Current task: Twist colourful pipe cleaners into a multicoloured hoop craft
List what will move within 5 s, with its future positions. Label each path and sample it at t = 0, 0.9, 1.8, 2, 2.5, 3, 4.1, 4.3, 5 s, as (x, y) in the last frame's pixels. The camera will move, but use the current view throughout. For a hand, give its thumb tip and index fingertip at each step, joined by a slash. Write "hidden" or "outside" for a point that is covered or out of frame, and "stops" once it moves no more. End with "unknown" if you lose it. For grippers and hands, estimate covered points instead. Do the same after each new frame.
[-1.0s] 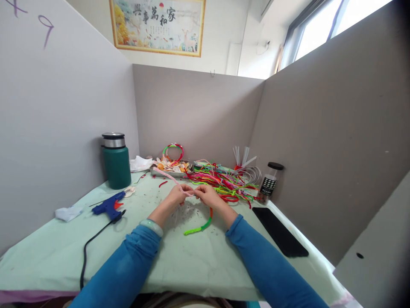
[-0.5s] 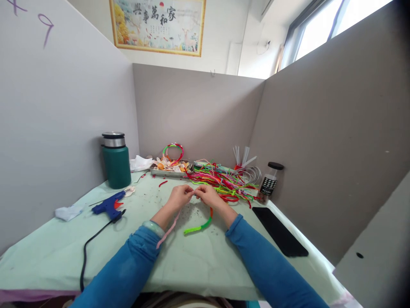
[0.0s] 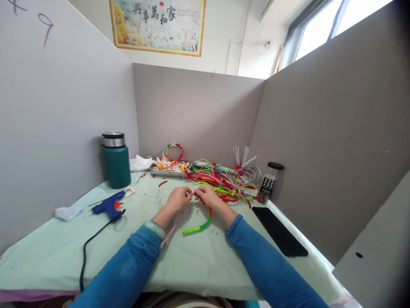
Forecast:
pale pink pipe cleaner: (173, 226) (179, 180) (181, 181) (183, 181) (180, 183) (189, 180) (175, 222) (191, 196) (176, 187)

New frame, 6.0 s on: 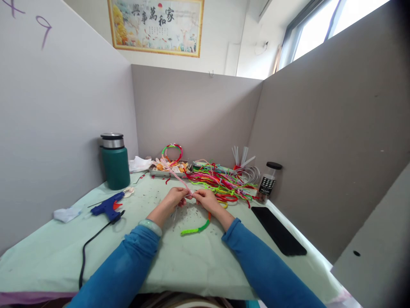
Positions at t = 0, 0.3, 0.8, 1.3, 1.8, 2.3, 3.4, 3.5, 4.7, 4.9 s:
pale pink pipe cleaner: (183, 181) (189, 199) (178, 222) (191, 197) (190, 194) (181, 188) (181, 185) (183, 182) (185, 219) (184, 219)

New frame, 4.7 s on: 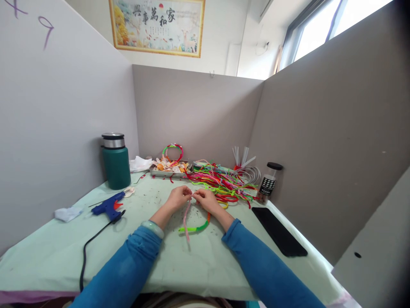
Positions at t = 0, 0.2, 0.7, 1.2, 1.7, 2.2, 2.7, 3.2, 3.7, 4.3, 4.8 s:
pale pink pipe cleaner: (185, 219) (184, 219) (186, 220) (183, 218) (164, 205) (167, 196) (180, 185) (179, 182) (182, 180) (181, 183) (179, 183)

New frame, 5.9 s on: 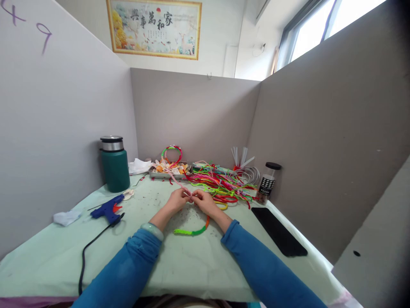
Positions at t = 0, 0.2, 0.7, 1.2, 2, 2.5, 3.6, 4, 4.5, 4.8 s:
pale pink pipe cleaner: (180, 186) (179, 187) (177, 189) (182, 183) (178, 214) (172, 219) (190, 200) (189, 196) (185, 190) (184, 183)
left hand: (191, 198)/(191, 196) (192, 198)/(192, 197) (192, 195)/(191, 195) (191, 191)/(190, 195) (194, 198)/(190, 197) (191, 200)/(190, 198) (188, 200)/(190, 199) (187, 200)/(192, 195) (190, 200)/(190, 205) (191, 199)/(192, 200)

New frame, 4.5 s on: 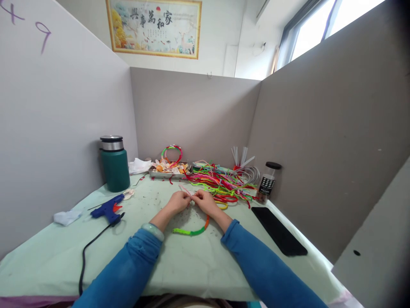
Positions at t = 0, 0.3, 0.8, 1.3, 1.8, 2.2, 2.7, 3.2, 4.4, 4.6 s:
pale pink pipe cleaner: (185, 190) (184, 182) (184, 183) (183, 185) (184, 191) (188, 197) (189, 198) (187, 198) (189, 217) (188, 217)

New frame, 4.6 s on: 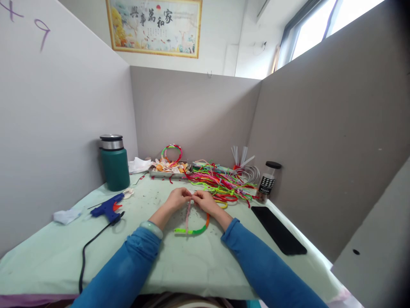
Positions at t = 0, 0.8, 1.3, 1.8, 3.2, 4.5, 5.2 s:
pale pink pipe cleaner: (188, 216) (186, 218) (182, 219) (190, 197) (183, 184) (183, 184) (182, 207)

